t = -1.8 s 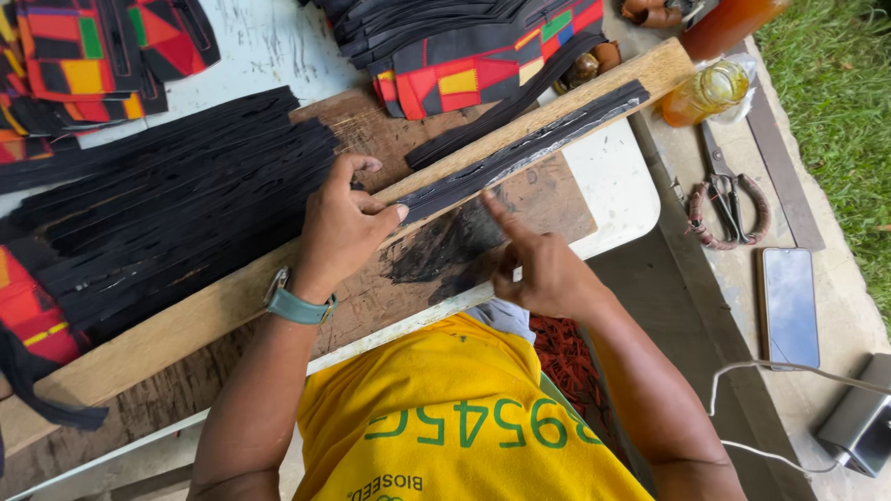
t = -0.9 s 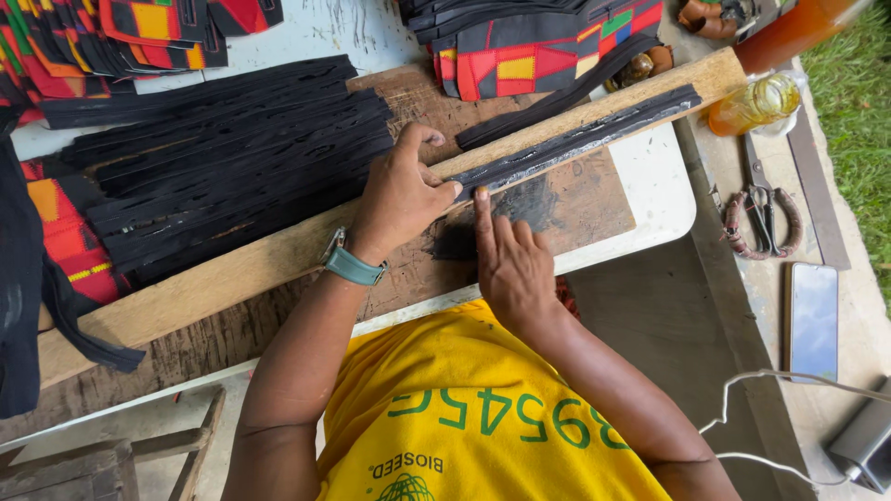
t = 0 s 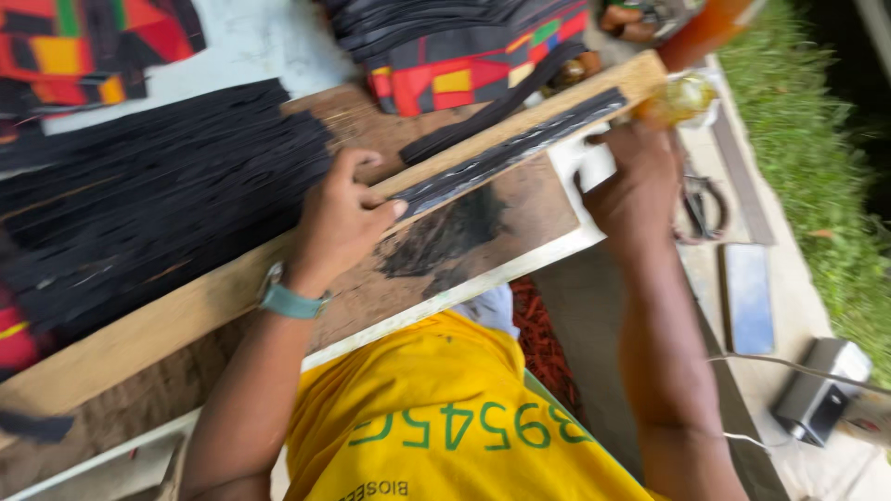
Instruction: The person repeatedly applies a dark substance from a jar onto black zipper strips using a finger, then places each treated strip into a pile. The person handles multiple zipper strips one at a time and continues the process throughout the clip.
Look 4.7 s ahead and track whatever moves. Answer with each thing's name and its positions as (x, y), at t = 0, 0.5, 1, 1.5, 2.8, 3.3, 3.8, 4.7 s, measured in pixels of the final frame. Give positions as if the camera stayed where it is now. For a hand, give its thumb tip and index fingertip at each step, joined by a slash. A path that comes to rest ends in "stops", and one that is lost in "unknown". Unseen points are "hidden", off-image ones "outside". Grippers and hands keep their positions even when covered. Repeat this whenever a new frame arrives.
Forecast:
black zipper strip: (507, 154) (526, 145) (519, 144) (511, 144) (523, 145) (513, 145) (394, 74) (179, 7)
left hand: (406, 203)/(382, 154) (413, 206)/(388, 153) (407, 203)/(381, 157) (404, 199)/(378, 150) (409, 202)/(383, 150) (394, 202)/(368, 150) (223, 41)/outside outside
right hand: (584, 169)/(584, 151) (696, 131)/(709, 106) (519, 276)/(523, 171) (451, 288)/(439, 202) (624, 156)/(610, 110) (566, 189)/(563, 137) (608, 180)/(665, 134) (587, 180)/(631, 140)

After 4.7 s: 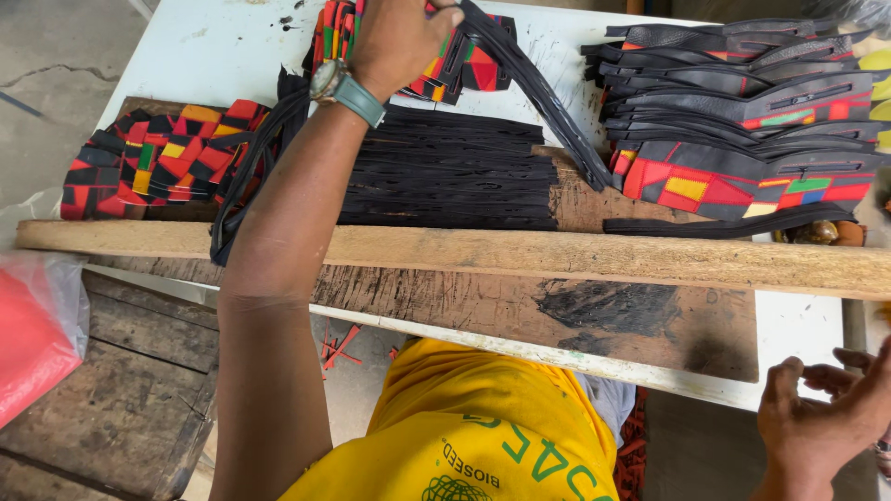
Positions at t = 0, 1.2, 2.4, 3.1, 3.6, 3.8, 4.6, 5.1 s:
black zipper strip: (729, 230) (729, 230) (687, 267) (732, 277) (715, 289) (719, 291) (715, 287) (715, 284)
left hand: (461, 12)/(446, 9) (597, 180)/(600, 150) (600, 216)/(607, 207) (612, 266)/(602, 254) (608, 276)/(606, 255) (609, 278)/(606, 255) (605, 273)/(604, 244) (605, 269)/(605, 241)
right hand: (807, 362)/(889, 346) (806, 366)/outside (820, 335)/(828, 266) outside outside outside outside (848, 385)/(887, 303)

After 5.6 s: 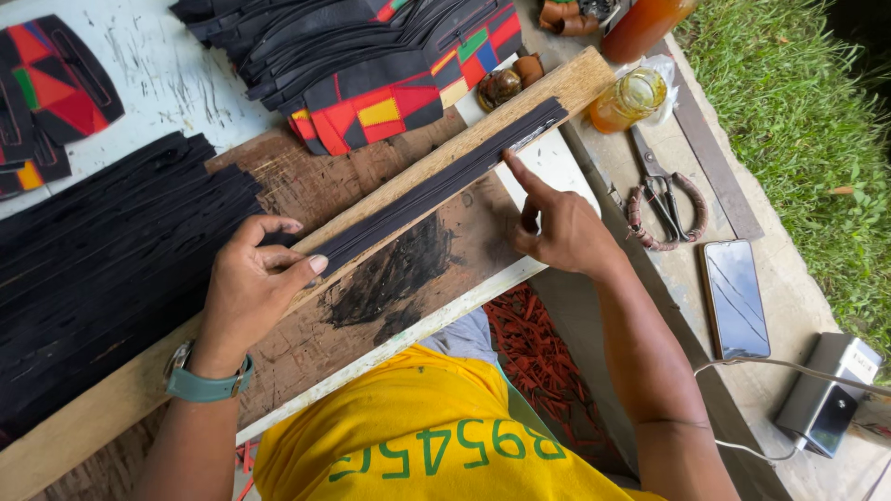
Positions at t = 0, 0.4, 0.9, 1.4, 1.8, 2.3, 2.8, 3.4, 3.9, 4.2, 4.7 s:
black zipper strip: (437, 188) (437, 190) (438, 192) (438, 200) (439, 195) (437, 190) (436, 189) (429, 197) (429, 194) (415, 188) (426, 42)
left hand: (321, 262)/(299, 229) (327, 269)/(302, 232) (324, 265)/(300, 229) (329, 266)/(306, 228) (327, 269)/(303, 228) (324, 266)/(298, 226) (323, 267)/(292, 229) (325, 265)/(293, 226) (325, 263)/(294, 221) (320, 256)/(296, 208) (483, 185)/outside
right hand: (521, 243)/(502, 164) (477, 263)/(476, 180) (443, 274)/(452, 200) (616, 163)/(636, 134) (647, 151)/(648, 113) (653, 160)/(662, 120) (423, 322)/(421, 218) (393, 323)/(369, 249) (396, 304)/(358, 266) (375, 255)/(328, 163) (458, 9)/outside

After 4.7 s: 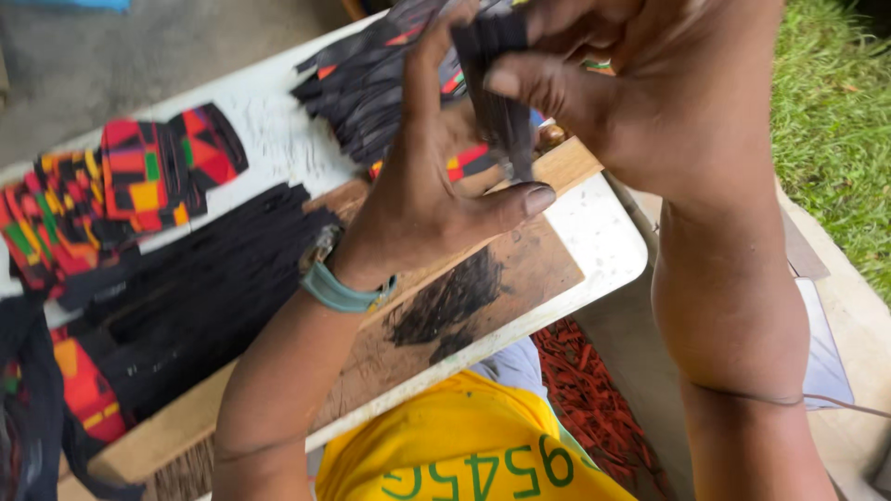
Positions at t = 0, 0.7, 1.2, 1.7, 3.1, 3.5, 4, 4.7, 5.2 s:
black zipper strip: (504, 97) (502, 214) (514, 207) (520, 206) (509, 211) (509, 213) (506, 216) (502, 226) (500, 217)
left hand: (538, 189)/(454, 7) (432, 252)/(426, 194) (441, 246)/(430, 190) (452, 244)/(442, 191) (432, 256)/(420, 209) (432, 258)/(419, 210) (430, 263)/(413, 213) (404, 277)/(383, 238) (399, 276)/(368, 238)
right hand: (525, 77)/outside (713, 151)/(729, 86) (727, 177)/(677, 153) (718, 230)/(722, 148) (570, 262)/(540, 214) (614, 229)/(595, 173) (523, 259)/(535, 204) (727, 189)/(689, 153) (714, 204)/(698, 152)

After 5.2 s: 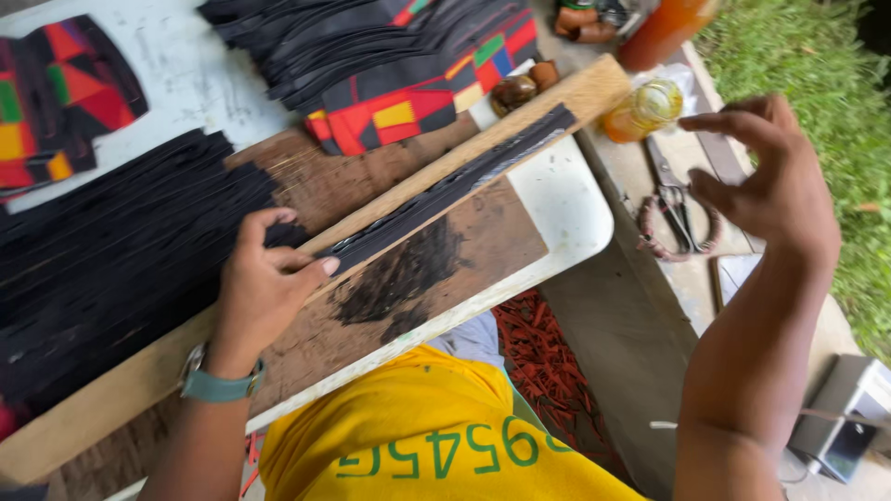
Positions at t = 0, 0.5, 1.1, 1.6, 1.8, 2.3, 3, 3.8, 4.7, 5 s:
left hand: (328, 264)/(287, 219) (328, 266)/(289, 219) (328, 265)/(289, 220) (340, 262)/(312, 217) (343, 266)/(309, 221) (333, 265)/(291, 221) stops
right hand: (678, 181)/(667, 121) (463, 288)/(461, 191) (432, 297)/(430, 220) (602, 188)/(612, 159) (700, 147)/(702, 118) (666, 134)/(680, 109) (414, 338)/(405, 237) (408, 310)/(377, 259) (438, 265)/(461, 192) (496, 225)/(520, 161)

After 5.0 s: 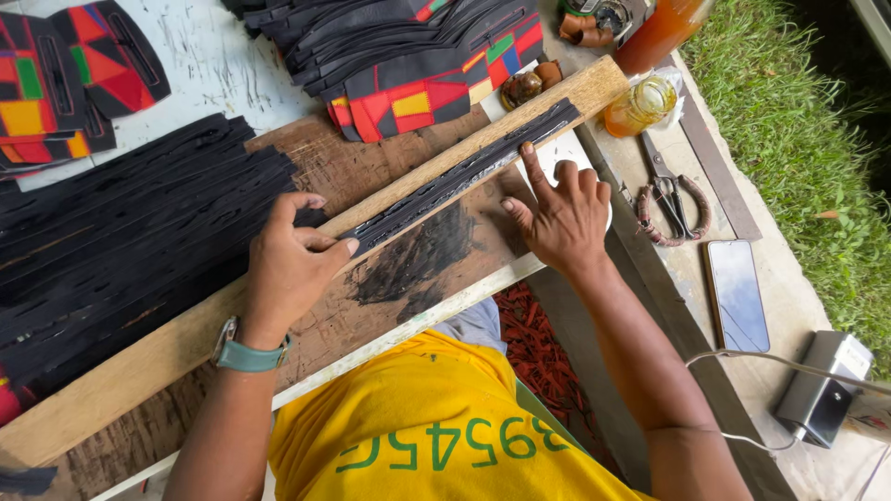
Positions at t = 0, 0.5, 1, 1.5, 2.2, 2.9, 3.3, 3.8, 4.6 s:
black zipper strip: (457, 178) (457, 179) (459, 178) (450, 169) (319, 143) (101, 148) (30, 183) outside hidden
left hand: (353, 244)/(319, 204) (349, 244)/(315, 206) (352, 243)/(318, 204) (343, 244)/(309, 206) (151, 162)/(94, 114) outside outside outside (289, 356)/(272, 332)
right hand: (505, 208)/(526, 149) (552, 188)/(546, 146) (547, 182)/(526, 157) (532, 212)/(506, 154) (561, 217)/(590, 192) (523, 219)/(552, 189) (492, 228)/(538, 183) (482, 231)/(521, 179) (448, 250)/(489, 197)

